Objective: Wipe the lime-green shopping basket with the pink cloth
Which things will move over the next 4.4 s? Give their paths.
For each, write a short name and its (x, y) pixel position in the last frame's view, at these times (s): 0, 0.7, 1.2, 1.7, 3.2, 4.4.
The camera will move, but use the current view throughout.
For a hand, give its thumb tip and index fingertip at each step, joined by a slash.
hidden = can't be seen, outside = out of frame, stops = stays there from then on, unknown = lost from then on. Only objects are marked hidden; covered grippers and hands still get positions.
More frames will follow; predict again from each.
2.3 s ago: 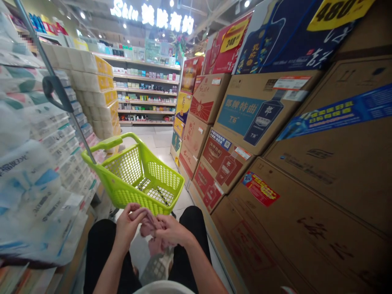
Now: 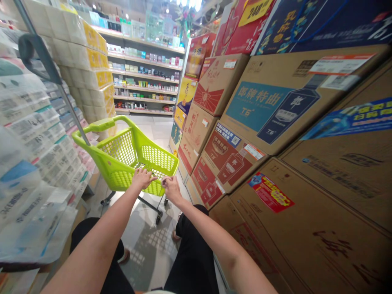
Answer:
pink cloth: (164, 182) (174, 169) (171, 167) (159, 167) (153, 169) (157, 175)
left hand: (157, 175)/(151, 175) (139, 166)/(135, 165) (134, 166)/(128, 170) (139, 166)/(134, 169) (138, 167)/(134, 168) (132, 170)/(128, 172)
right hand: (170, 183)/(165, 179) (178, 174)/(173, 172) (172, 174)/(169, 168) (159, 175)/(156, 167) (156, 174)/(153, 168) (160, 180)/(158, 175)

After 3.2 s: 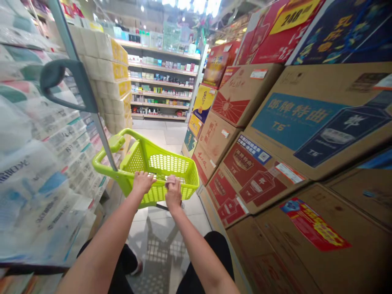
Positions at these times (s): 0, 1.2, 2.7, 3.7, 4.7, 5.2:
lime-green shopping basket cart: (152, 169) (148, 169) (150, 171) (158, 174) (161, 174) (161, 174)
pink cloth: (171, 181) (175, 188) (185, 199) (194, 195) (180, 191) (172, 191)
left hand: (156, 178)/(152, 179) (151, 181)/(146, 183) (153, 181)/(148, 182) (148, 185)/(145, 185) (150, 186)/(152, 180) (149, 186)/(149, 181)
right hand: (174, 187)/(171, 180) (178, 194)/(176, 188) (185, 201)/(182, 194) (191, 202)/(188, 196) (173, 192)/(174, 189) (172, 197)/(167, 192)

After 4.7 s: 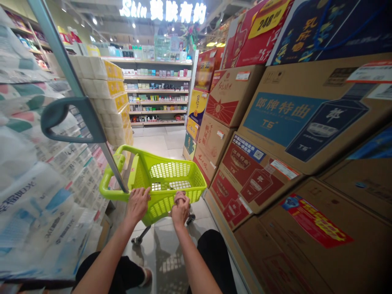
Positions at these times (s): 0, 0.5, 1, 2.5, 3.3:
lime-green shopping basket cart: (159, 182) (159, 182) (158, 181) (157, 179) (147, 175)
pink cloth: (179, 198) (171, 198) (147, 199) (190, 188) (129, 185)
left hand: (149, 195)/(151, 189) (147, 195)/(148, 191) (140, 190)/(142, 180) (182, 194)/(178, 182) (117, 187)/(120, 182)
right hand: (173, 199)/(174, 195) (172, 204)/(167, 199) (144, 205)/(141, 196) (190, 194)/(187, 190) (132, 190)/(128, 188)

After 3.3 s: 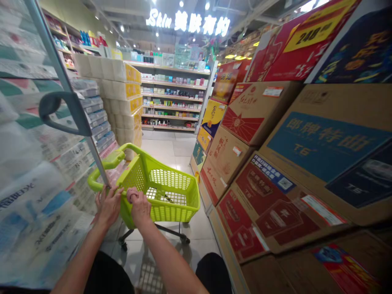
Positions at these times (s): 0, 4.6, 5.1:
lime-green shopping basket cart: (153, 186) (168, 203) (165, 205)
pink cloth: (132, 194) (207, 209) (210, 211)
left hand: (120, 196)/(124, 190) (155, 230)/(157, 215) (153, 234)/(155, 218)
right hand: (134, 200)/(131, 198) (199, 207)/(203, 206) unknown

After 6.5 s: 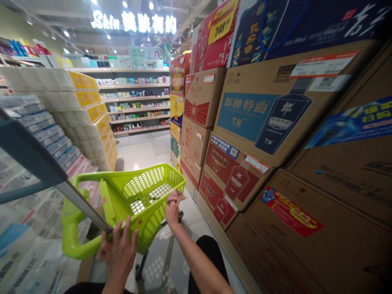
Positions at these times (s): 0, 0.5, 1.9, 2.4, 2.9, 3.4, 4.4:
lime-green shopping basket cart: (132, 204) (128, 205) (120, 210) (118, 210) (118, 211) (116, 212) (122, 207)
pink cloth: (175, 197) (168, 195) (123, 220) (130, 216) (137, 213) (143, 210) (144, 201)
left hand: (134, 232)/(131, 216) (132, 230)/(128, 217) (115, 244)/(112, 226) (118, 243)/(116, 227) (117, 242)/(114, 228) (118, 240)/(115, 226) (96, 247)/(94, 240)
right hand: (171, 204)/(169, 200) (157, 203)/(160, 198) (129, 224)/(123, 224) unknown

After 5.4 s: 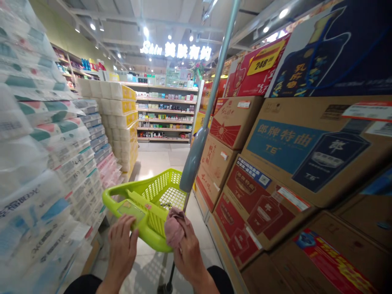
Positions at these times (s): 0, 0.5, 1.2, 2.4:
pink cloth: (175, 227) (196, 199) (208, 183) (217, 174)
left hand: (137, 231)/(138, 221) (146, 226)/(143, 208) (164, 234)/(155, 212) (159, 223)/(152, 208)
right hand: (175, 240)/(168, 221) (190, 206)/(188, 195) (216, 184)/(216, 178) (211, 184)/(205, 175)

